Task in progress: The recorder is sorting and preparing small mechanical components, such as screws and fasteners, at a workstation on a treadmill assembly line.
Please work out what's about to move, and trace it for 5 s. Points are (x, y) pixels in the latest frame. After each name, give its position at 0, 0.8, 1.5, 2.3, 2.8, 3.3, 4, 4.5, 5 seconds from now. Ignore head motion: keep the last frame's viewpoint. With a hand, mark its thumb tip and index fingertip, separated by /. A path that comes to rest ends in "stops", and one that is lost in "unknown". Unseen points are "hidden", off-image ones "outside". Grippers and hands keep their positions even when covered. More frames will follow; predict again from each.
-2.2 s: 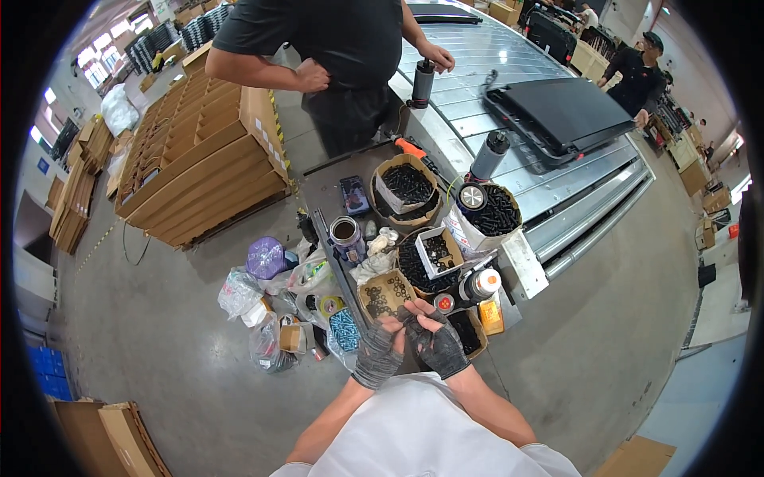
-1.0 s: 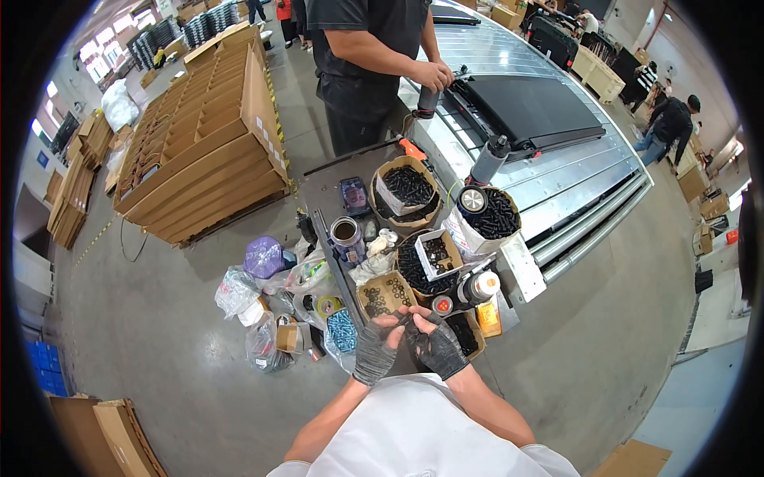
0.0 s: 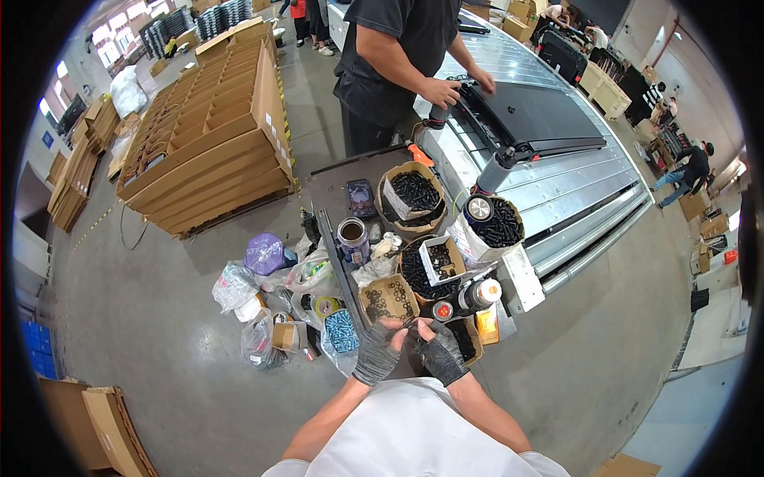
handful of black bolts and washers: (418, 343) (426, 346) (432, 343) hidden hidden hidden hidden (463, 398) (479, 392)
left hand: (404, 333)/(400, 326) (407, 333)/(406, 326) (411, 329)/(411, 322) (406, 328)/(405, 324) (418, 347)/(417, 329) (419, 385)/(426, 375) (443, 388)/(448, 380) (463, 387)/(467, 380) (461, 353)/(460, 347)
right hand: (424, 322)/(414, 323) (429, 322)/(425, 325) (433, 317)/(428, 317) (417, 330)/(415, 321) (423, 335)/(421, 334) (422, 376)/(422, 374) (457, 382)/(440, 382) (465, 382)/(452, 385) (485, 378)/(475, 379)

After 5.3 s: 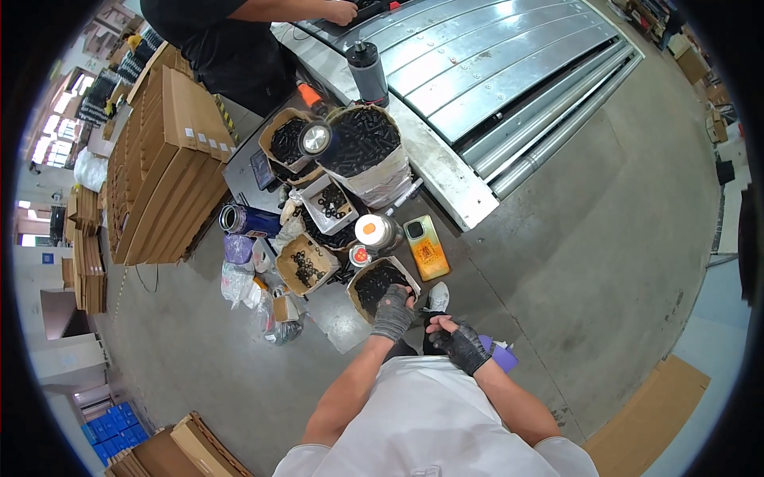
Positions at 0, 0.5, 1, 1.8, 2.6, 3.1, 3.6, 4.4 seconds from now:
handful of black bolts and washers: (439, 339) (436, 339) (430, 345) (413, 354) (409, 331) (410, 337) (378, 313) (360, 308)
left hand: (410, 298)/(409, 290) (404, 308)/(412, 295) (354, 311)/(353, 302) (347, 295)/(344, 292) (353, 291)/(350, 289) (357, 294)/(351, 285) (335, 303)/(335, 295) (351, 311)/(349, 304)
right hand: (444, 320)/(433, 321) (441, 320)/(431, 321) (435, 326)/(424, 327) (422, 337)/(411, 337) (412, 320)/(406, 316) (409, 322)/(401, 316) (387, 298)/(373, 290) (364, 294)/(359, 283)

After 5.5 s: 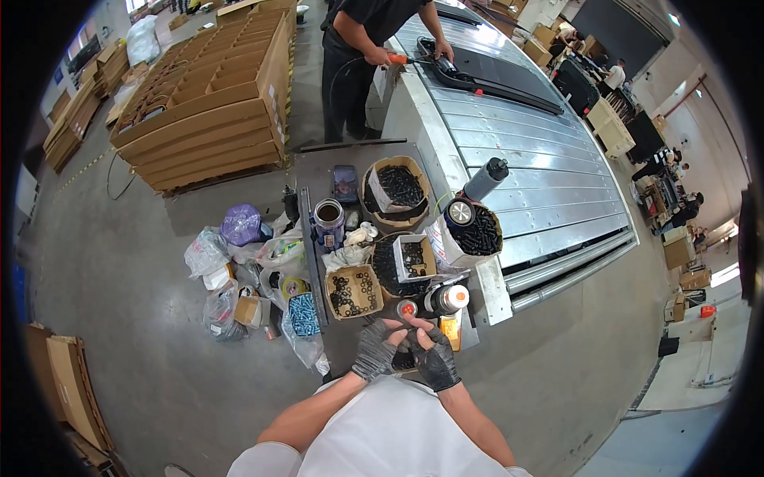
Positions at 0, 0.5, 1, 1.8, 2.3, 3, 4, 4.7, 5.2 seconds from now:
long black bolt: (406, 328) (406, 330) (407, 335) (409, 337) (411, 336) (409, 333) (354, 361) (355, 358) (358, 333)
left hand: (403, 331)/(398, 327) (403, 333)/(402, 329) (405, 340)/(402, 333) (404, 341)/(403, 335) (407, 341)/(403, 334) (405, 339)/(403, 333) (348, 361)/(350, 350) (346, 359)/(348, 354) (355, 330)/(357, 321)
right hand: (422, 331)/(410, 321) (419, 335)/(413, 325) (415, 345)/(413, 335) (433, 340)/(427, 333) (432, 339)/(428, 333) (436, 340)/(433, 335) (433, 356)/(435, 356) (425, 360)/(426, 359) (412, 340)/(400, 328)

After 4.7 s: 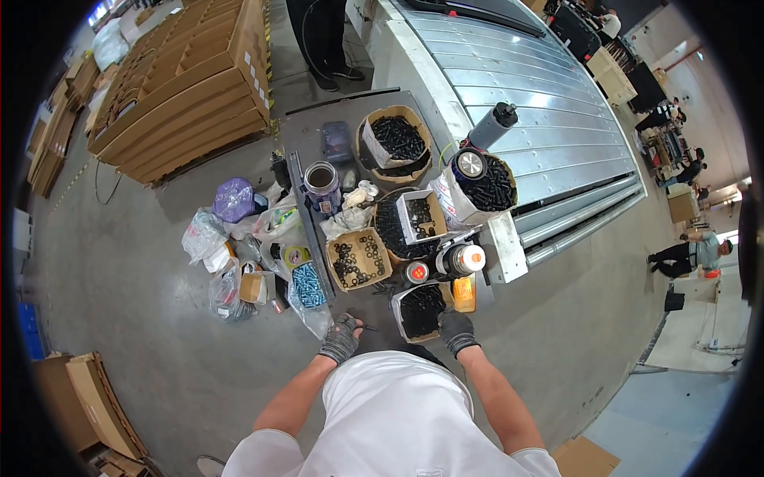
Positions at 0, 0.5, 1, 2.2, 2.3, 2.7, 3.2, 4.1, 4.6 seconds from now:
long black bolt: (368, 328) (368, 304) (352, 298) (344, 297) (347, 284) (363, 282) (370, 282) (391, 298) (423, 358)
left hand: (359, 330)/(359, 325) (365, 302)/(366, 291) (348, 302)/(350, 291) (342, 304)/(341, 296) (341, 298)/(341, 289) (356, 289)/(358, 281) (363, 288)/(365, 281) (386, 310)/(388, 295) (421, 362)/(428, 352)
right hand: (441, 324)/(442, 322) (427, 309)/(413, 296) (392, 292)/(386, 287) (361, 273)/(363, 269) (357, 275)/(362, 275) (367, 276)/(366, 278) (374, 276)/(370, 274) (397, 304)/(396, 299) (427, 362)/(427, 359)

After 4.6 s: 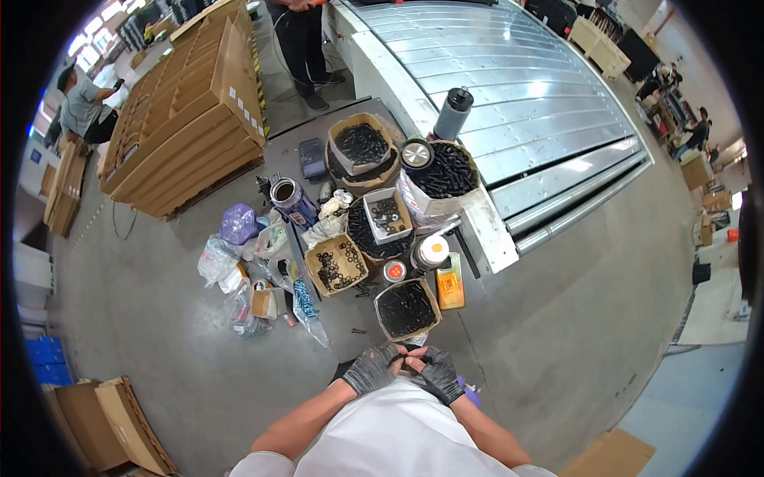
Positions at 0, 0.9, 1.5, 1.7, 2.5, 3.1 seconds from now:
left hand: (400, 360)/(407, 349) (418, 314)/(422, 308) (405, 311)/(412, 303) (394, 315)/(394, 310) (530, 269)/(524, 266) (641, 218)/(638, 217)
right hand: (409, 360)/(410, 356) (464, 360)/(466, 356) (496, 365)/(495, 364) (512, 353)/(507, 354) (597, 310)/(597, 315) (647, 258)/(646, 262)

